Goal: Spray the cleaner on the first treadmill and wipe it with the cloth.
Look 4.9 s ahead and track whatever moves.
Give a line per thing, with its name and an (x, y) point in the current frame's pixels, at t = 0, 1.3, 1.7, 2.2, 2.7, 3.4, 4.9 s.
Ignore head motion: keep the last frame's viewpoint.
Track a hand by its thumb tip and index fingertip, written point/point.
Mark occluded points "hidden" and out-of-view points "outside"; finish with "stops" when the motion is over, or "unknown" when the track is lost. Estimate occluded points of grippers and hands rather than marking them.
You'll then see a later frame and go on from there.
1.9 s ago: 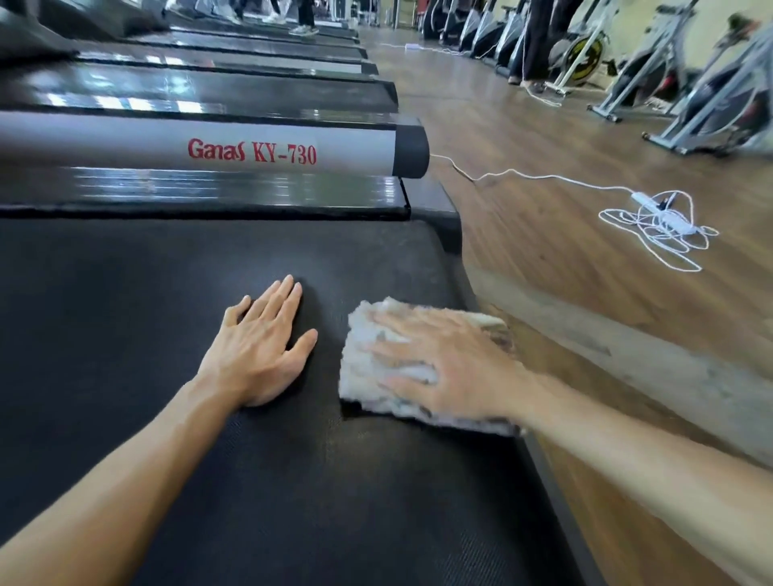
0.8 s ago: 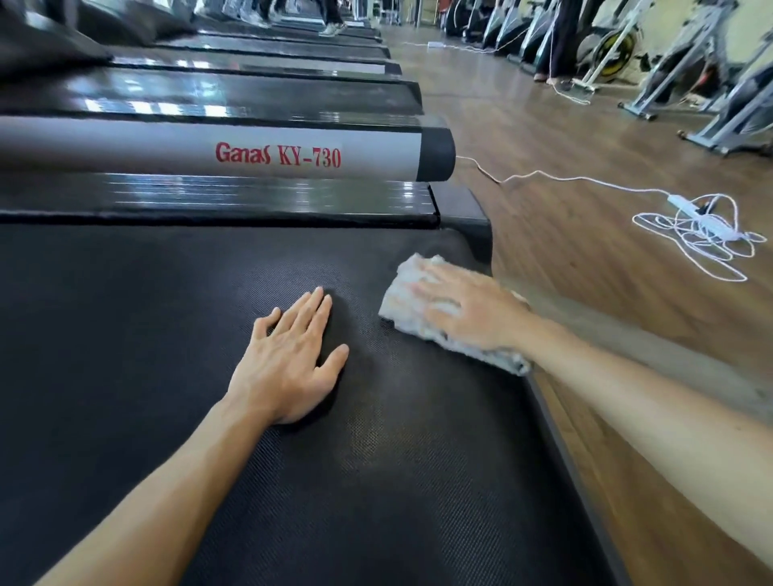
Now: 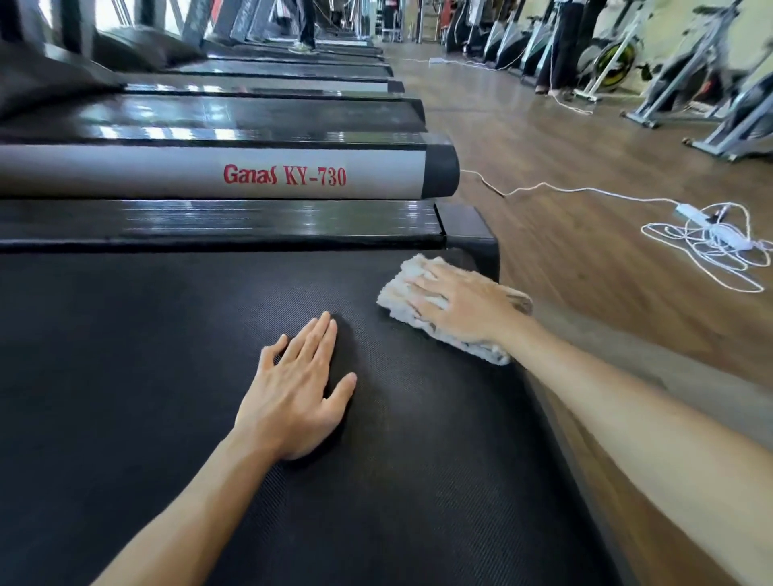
grey-white cleaning cloth: (447, 309) (483, 341) outside (533, 467) (464, 293) (516, 436) (567, 546)
left hand: (349, 371)/(333, 312) (350, 376)/(332, 319) (390, 449)/(375, 373) (400, 444)/(391, 363) (406, 364)/(396, 309) (401, 362)/(389, 313) (418, 534)/(406, 420)
right hand: (414, 298)/(409, 278) (463, 300)/(468, 290) (542, 509)/(536, 440) (507, 409)/(509, 368) (457, 266)/(463, 256) (500, 388)/(505, 352) (535, 476)/(534, 418)

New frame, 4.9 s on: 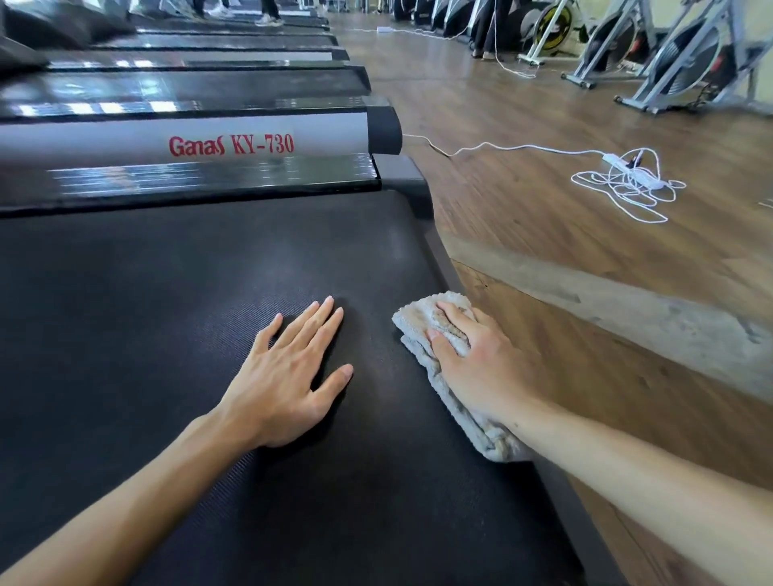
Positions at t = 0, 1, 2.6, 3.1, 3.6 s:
grey-white cleaning cloth: (461, 372) (218, 250) hidden hidden hidden
left hand: (346, 362)/(339, 301) outside unknown
right hand: (435, 325)/(439, 292) (155, 184)/(154, 153) unknown

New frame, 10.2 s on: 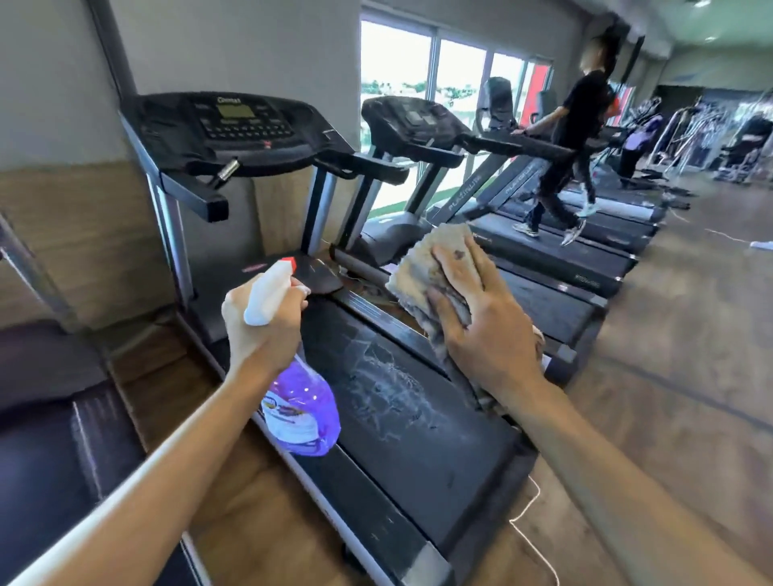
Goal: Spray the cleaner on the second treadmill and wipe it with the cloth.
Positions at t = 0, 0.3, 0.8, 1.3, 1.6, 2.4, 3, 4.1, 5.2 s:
grey-white cleaning cloth: (453, 312) (424, 245) (357, 256) (339, 321) (337, 331) (349, 333) (385, 343) (470, 411) (403, 387)
purple spray bottle: (291, 375) (309, 311) (297, 298) (298, 349) (291, 355) (299, 371) (331, 390) (394, 450) (347, 414)
left hand: (296, 284)/(307, 292) (305, 253)/(312, 260) (300, 273)/(303, 272) (295, 327)/(295, 328) (289, 334)/(289, 331) (305, 346)/(304, 350) (345, 366)/(344, 368) (409, 431)/(406, 430) (349, 398)/(348, 397)
right hand: (435, 290)/(438, 243) (411, 233)/(410, 204) (350, 249)/(351, 234) (335, 313)/(336, 303) (333, 322)/(335, 313) (346, 323)/(349, 314) (383, 331)/(387, 322) (468, 397)/(474, 388) (398, 375)/(401, 367)

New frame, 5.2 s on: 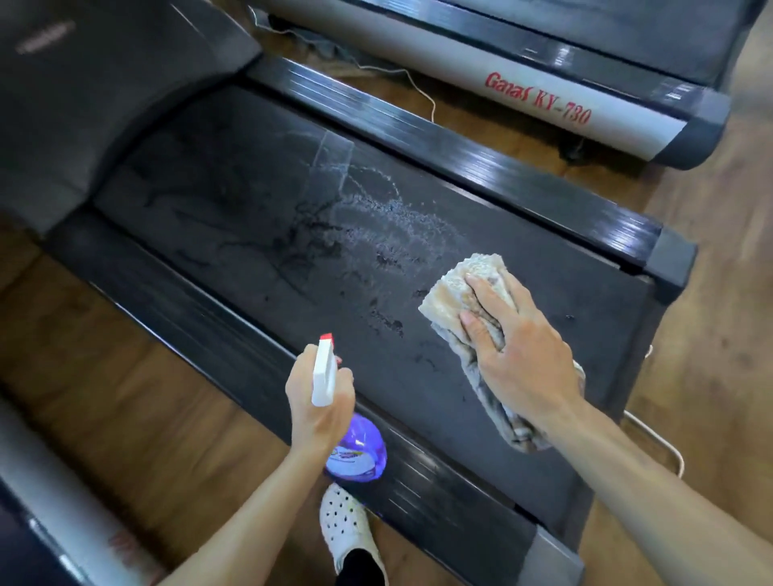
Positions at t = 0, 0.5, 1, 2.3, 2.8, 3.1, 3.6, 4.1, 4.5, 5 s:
grey-white cleaning cloth: (492, 344) (479, 299) (427, 301) (173, 211) (127, 173) (99, 166) (93, 166) (98, 168) (94, 164) (144, 161)
purple spray bottle: (344, 425) (302, 333) (229, 323) (81, 242) (40, 203) (33, 202) (21, 200) (30, 209) stops
left hand: (337, 373)/(334, 372) (298, 284)/(299, 272) (195, 219)/(185, 260) (25, 181)/(34, 203) outside unknown
right hand: (471, 312)/(470, 274) (464, 265)/(472, 220) (408, 256)/(412, 202) (155, 191)/(157, 164) (111, 158)/(112, 134) (80, 154)/(82, 133) (75, 156)/(77, 137) (81, 157)/(84, 138) (76, 154)/(78, 133) (129, 151)/(134, 132)

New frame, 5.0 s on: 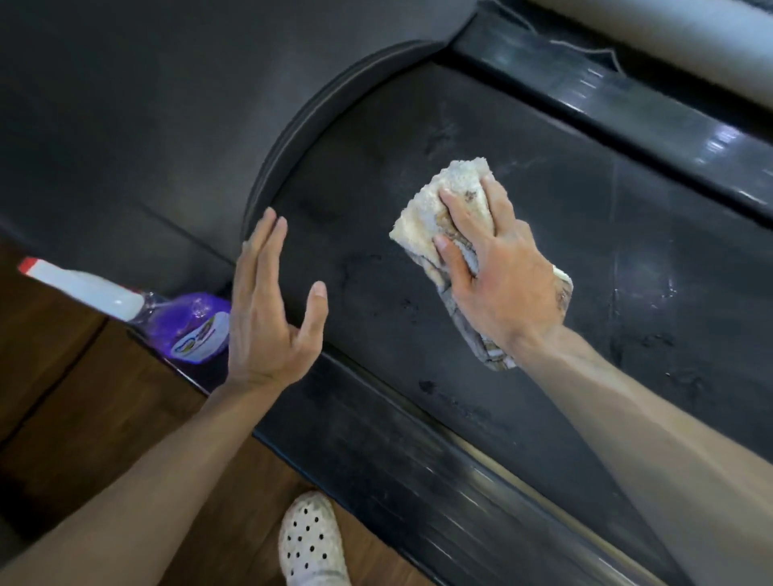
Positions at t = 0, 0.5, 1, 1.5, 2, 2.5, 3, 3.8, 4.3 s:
grey-white cleaning cloth: (471, 259) (442, 258) (394, 276) (394, 278) (393, 283) (392, 282) (403, 298) (404, 292) (386, 292)
left hand: (313, 277)/(278, 223) (323, 330)/(296, 273) (322, 309)/(307, 253) (326, 305)/(312, 248) (294, 316)/(276, 264) (292, 303)/(265, 260) (279, 303)/(254, 261) (286, 304)/(254, 261) (288, 305)/(263, 262)
right hand: (441, 236)/(445, 190) (406, 249)/(405, 210) (360, 272)/(358, 239) (367, 268)/(363, 237) (360, 275)/(360, 243) (357, 277)/(360, 244) (365, 290)/(371, 259) (368, 288)/(372, 254) (349, 294)/(351, 260)

